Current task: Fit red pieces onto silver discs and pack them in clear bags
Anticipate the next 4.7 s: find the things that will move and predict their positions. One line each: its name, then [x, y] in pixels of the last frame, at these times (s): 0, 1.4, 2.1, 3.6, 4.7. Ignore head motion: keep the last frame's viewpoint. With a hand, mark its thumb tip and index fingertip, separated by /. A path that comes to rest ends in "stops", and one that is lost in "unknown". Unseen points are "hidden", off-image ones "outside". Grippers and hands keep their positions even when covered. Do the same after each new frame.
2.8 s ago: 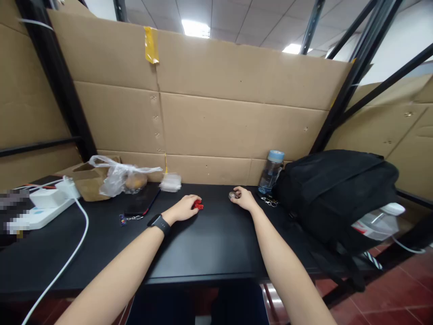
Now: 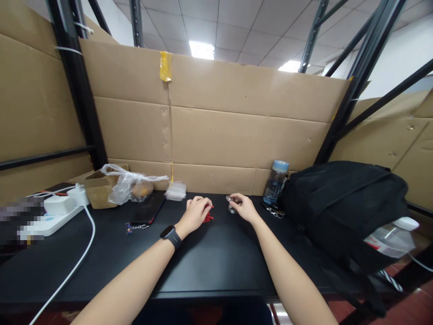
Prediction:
silver disc: [231, 200] [212, 201] [211, 200] [223, 232] [225, 234]
left hand: [210, 207]/[212, 209] [208, 201]/[209, 201] [208, 202]/[211, 199] [210, 219]/[212, 217] [210, 206]/[210, 209]
right hand: [229, 203]/[229, 199] [211, 209]/[213, 198] [211, 208]/[212, 198] [226, 226]/[226, 226] [230, 205]/[230, 199]

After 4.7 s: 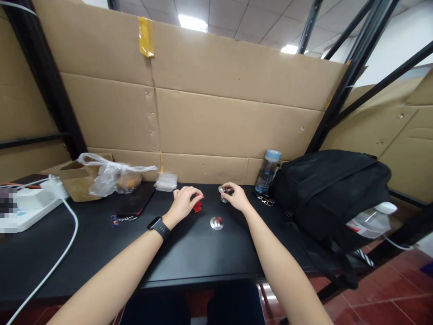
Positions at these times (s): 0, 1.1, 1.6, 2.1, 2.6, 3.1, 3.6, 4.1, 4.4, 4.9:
silver disc: [223, 190] [204, 192] [206, 194] [205, 198] [207, 208] [209, 226] [206, 232] stops
small red piece: hidden [201, 192] [204, 194] [206, 199] [209, 205] [211, 223] [208, 227] stops
left hand: [201, 196]/[202, 199] [200, 191]/[202, 192] [203, 194]/[204, 195] [206, 205]/[206, 197] [198, 216]/[204, 199] [199, 214]/[200, 213] [198, 211]/[198, 213] [200, 212]/[199, 215] [202, 208]/[200, 212] [200, 208]/[200, 210]
right hand: [222, 195]/[222, 188] [204, 195]/[205, 193] [206, 196]/[206, 199] [208, 200]/[208, 201] [211, 205]/[211, 206] [214, 222]/[212, 223] [210, 223]/[207, 225] [212, 221]/[211, 220] [222, 203]/[220, 196] [224, 203]/[223, 196]

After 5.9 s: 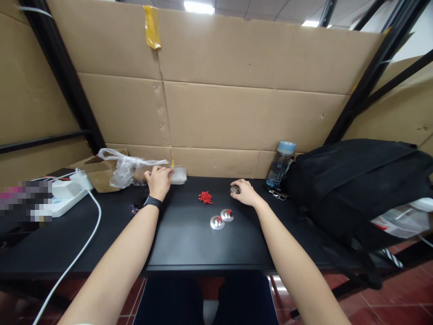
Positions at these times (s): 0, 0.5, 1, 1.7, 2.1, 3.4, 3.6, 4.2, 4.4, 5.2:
silver disc: [227, 215] [227, 215] [227, 215] [227, 215] [228, 216] [218, 188] [218, 188] [222, 189] [222, 186] [232, 179]
silver disc: [217, 223] [217, 223] [217, 223] [217, 223] [219, 226] [215, 188] [215, 188] [219, 190] [220, 187] [230, 178]
small red piece: [230, 212] [230, 212] [230, 212] [230, 212] [230, 214] [223, 191] [221, 188] [223, 187] [226, 187] hidden
small red piece: [220, 220] [220, 220] [220, 220] [220, 220] [220, 222] [211, 187] [212, 187] [217, 188] [217, 187] [227, 175]
small clear bag: hidden [174, 176] [183, 169] [216, 181] [222, 194] [222, 194] [222, 194] [222, 194] [219, 188] [223, 187]
left hand: [172, 171]/[174, 174] [169, 168]/[171, 166] [178, 168]/[181, 162] [208, 184]/[211, 178] [221, 229]/[221, 226] [213, 186]/[213, 187] [213, 188]/[214, 187] [216, 206]/[219, 203] [215, 203]/[218, 197] [214, 194]/[220, 192]
right hand: [233, 195]/[231, 186] [232, 195]/[231, 186] [231, 189]/[229, 181] [224, 188]/[221, 188] [233, 215]/[226, 205] [219, 187]/[219, 180] [217, 192]/[216, 181] [221, 190]/[220, 182] [222, 190]/[222, 181] [236, 175]/[231, 175]

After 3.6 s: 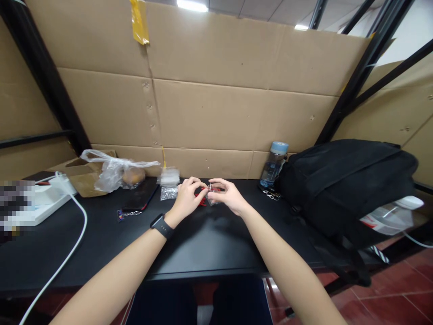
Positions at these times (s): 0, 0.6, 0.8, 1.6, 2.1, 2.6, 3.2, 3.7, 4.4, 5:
silver disc: [211, 190] [215, 190] [216, 188] [225, 180] [230, 181] [234, 202] [236, 211] [229, 211] [223, 204] hidden
silver disc: [208, 190] [213, 191] [214, 189] [223, 179] [228, 181] [233, 203] [234, 212] [229, 212] [222, 205] hidden
small red piece: [205, 189] [210, 189] [211, 189] [220, 176] [224, 182] [237, 200] [238, 205] [232, 205] hidden hidden
small clear bag: [213, 200] [213, 200] [210, 191] [212, 191] [223, 201] [223, 207] [219, 206] [218, 204] [222, 207] [221, 206]
left hand: [206, 190]/[207, 189] [209, 209]/[213, 205] [208, 205]/[212, 199] [207, 196]/[213, 194] [218, 208]/[219, 212] [224, 225]/[228, 220] [224, 230]/[231, 222] [223, 230]/[231, 221] [220, 229]/[229, 223] [214, 210]/[215, 205]
right hand: [209, 194]/[209, 183] [214, 192]/[214, 183] [215, 191]/[215, 183] [229, 177]/[224, 176] [229, 188]/[228, 176] [237, 213]/[230, 204] [238, 223]/[235, 210] [235, 219]/[229, 207] [225, 210]/[220, 198] [230, 204]/[225, 196]

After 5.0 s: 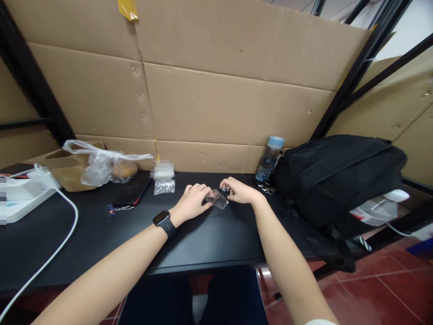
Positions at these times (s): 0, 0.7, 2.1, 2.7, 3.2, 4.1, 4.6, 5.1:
silver disc: hidden hidden hidden hidden [225, 186] [229, 186] [222, 180] [205, 183]
small clear bag: [218, 200] [213, 189] [196, 179] [182, 170] stops
small clear bag: [164, 186] [164, 186] [164, 186] [169, 187] [172, 184] [206, 185] stops
left hand: [211, 204]/[211, 199] [206, 194]/[205, 195] [193, 182]/[196, 177] [165, 188]/[168, 179] [167, 185]/[171, 186] [200, 201]/[200, 200] [201, 186]/[202, 185] [201, 183]/[202, 185]
right hand: [226, 197]/[221, 190] [219, 193]/[221, 193] [208, 182]/[208, 182] [190, 173]/[195, 171] [224, 191]/[222, 183] [228, 192]/[225, 186] [220, 187]/[220, 176] [203, 192]/[205, 180]

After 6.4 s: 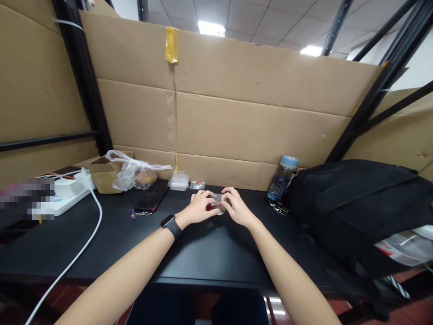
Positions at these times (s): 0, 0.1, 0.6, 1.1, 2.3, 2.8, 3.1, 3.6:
silver disc: [220, 209] [220, 209] [224, 223] [224, 223] [224, 223] [224, 223] [224, 223] [224, 214]
silver disc: hidden hidden [238, 202] [239, 204] [218, 196] [217, 198] [218, 209] [215, 209]
small red piece: hidden hidden hidden hidden [215, 197] [214, 200] [213, 203] [211, 207]
left hand: [220, 210]/[220, 207] [220, 210]/[219, 207] [208, 212]/[208, 212] [209, 200]/[209, 202] [214, 195]/[216, 196] [214, 194]/[216, 194] [219, 209]/[219, 208] [214, 205]/[214, 209]
right hand: [223, 203]/[222, 204] [224, 203]/[223, 204] [232, 207]/[231, 203] [240, 207]/[238, 202] [218, 200]/[221, 199] [221, 200]/[220, 203] [220, 205]/[220, 208] [226, 211]/[225, 213]

